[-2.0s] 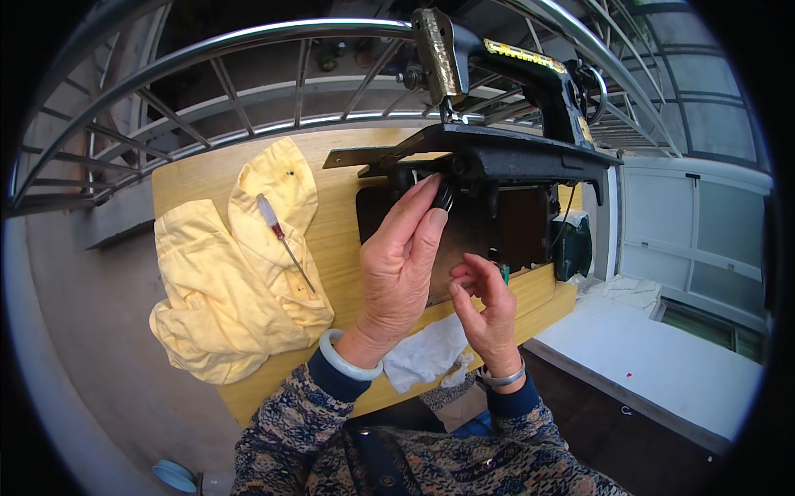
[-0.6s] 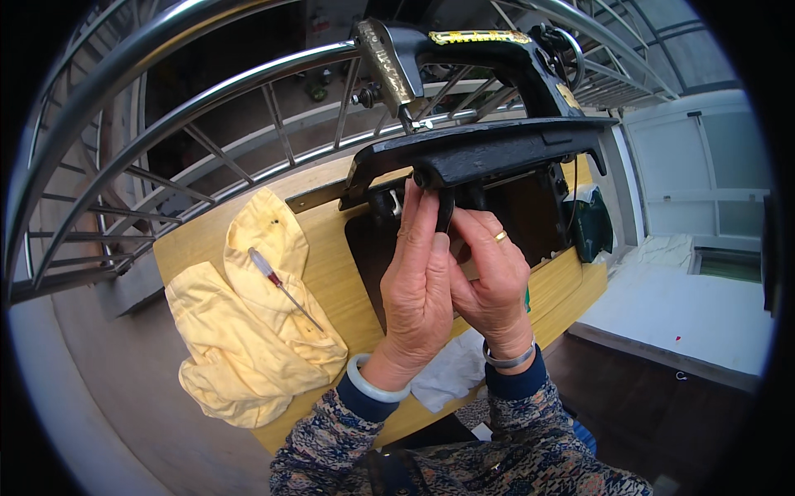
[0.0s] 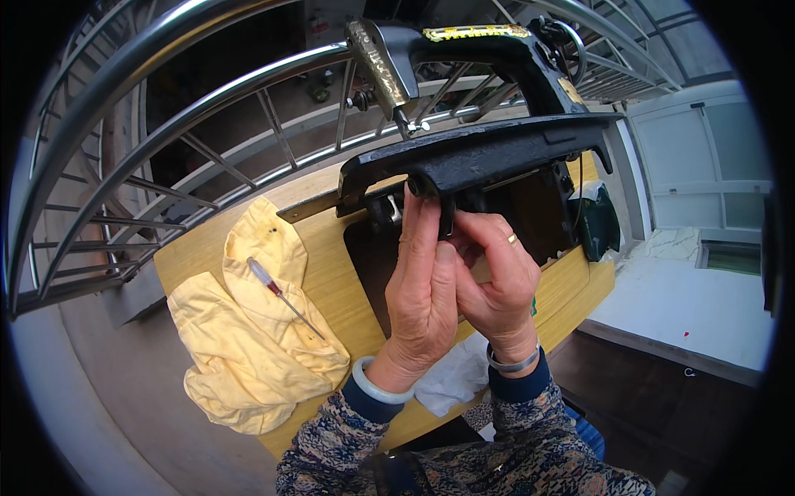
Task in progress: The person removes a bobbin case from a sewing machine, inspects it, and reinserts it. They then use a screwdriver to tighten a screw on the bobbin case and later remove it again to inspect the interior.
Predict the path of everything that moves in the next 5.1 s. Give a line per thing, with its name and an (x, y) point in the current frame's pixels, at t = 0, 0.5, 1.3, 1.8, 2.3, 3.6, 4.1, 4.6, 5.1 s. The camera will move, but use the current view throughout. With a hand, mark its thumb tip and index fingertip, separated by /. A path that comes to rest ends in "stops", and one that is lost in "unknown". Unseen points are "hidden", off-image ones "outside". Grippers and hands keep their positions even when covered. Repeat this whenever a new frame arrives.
left hand: (441, 252)/(430, 198) (452, 252)/(432, 197) (458, 259)/(432, 202) (445, 255)/(431, 200) (464, 252)/(450, 196) (456, 266)/(438, 201) (448, 269)/(435, 199) (460, 269)/(440, 198) (479, 268)/(450, 198)
right hand: (445, 245)/(457, 213) (450, 247)/(458, 216) (442, 245)/(460, 211) (437, 247)/(457, 218) (443, 243)/(464, 220) (456, 254)/(466, 202) (441, 273)/(467, 205) (454, 285)/(478, 227) (520, 315)/(537, 302)

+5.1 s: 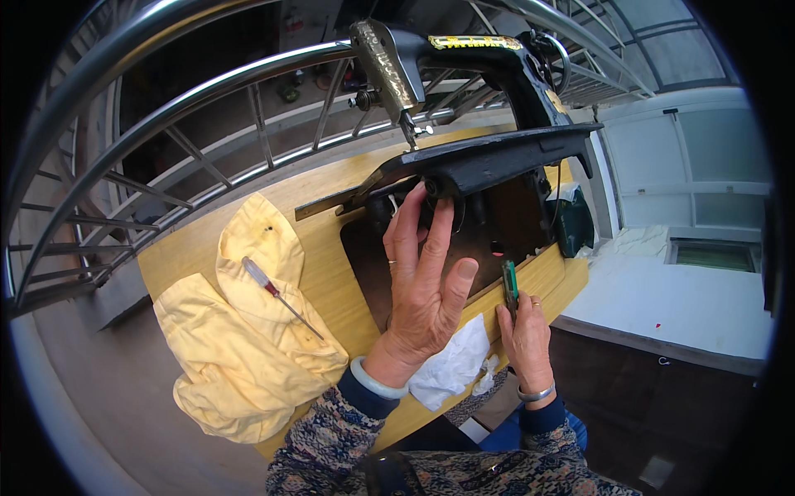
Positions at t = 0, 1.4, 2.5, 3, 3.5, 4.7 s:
green-handled screwdriver: (512, 298) (197, 234) (206, 219) (203, 239) (210, 264) (212, 253)
round black bobbin case housing: (447, 213) (463, 198) stops
left hand: (478, 264)/(450, 199) (505, 261)/(461, 190) stops
right hand: (502, 310)/(518, 297) (301, 200)/(269, 169) (285, 192)/(270, 152) (275, 224)/(268, 173) (277, 247)/(281, 209) (275, 242)/(293, 199)

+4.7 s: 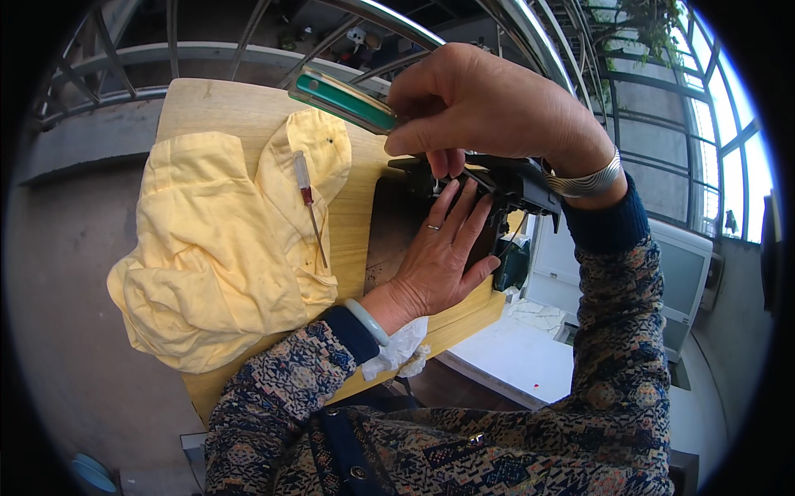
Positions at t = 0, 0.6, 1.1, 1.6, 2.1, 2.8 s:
green-handled screwdriver: (383, 122) (374, 128) (374, 126) (385, 118) (384, 105) (375, 130)
right hand: (384, 152)/(400, 131) (381, 152)/(405, 141) (379, 153)/(403, 143) (382, 146)/(392, 128) (384, 139)/(397, 127) (378, 154)/(378, 125)

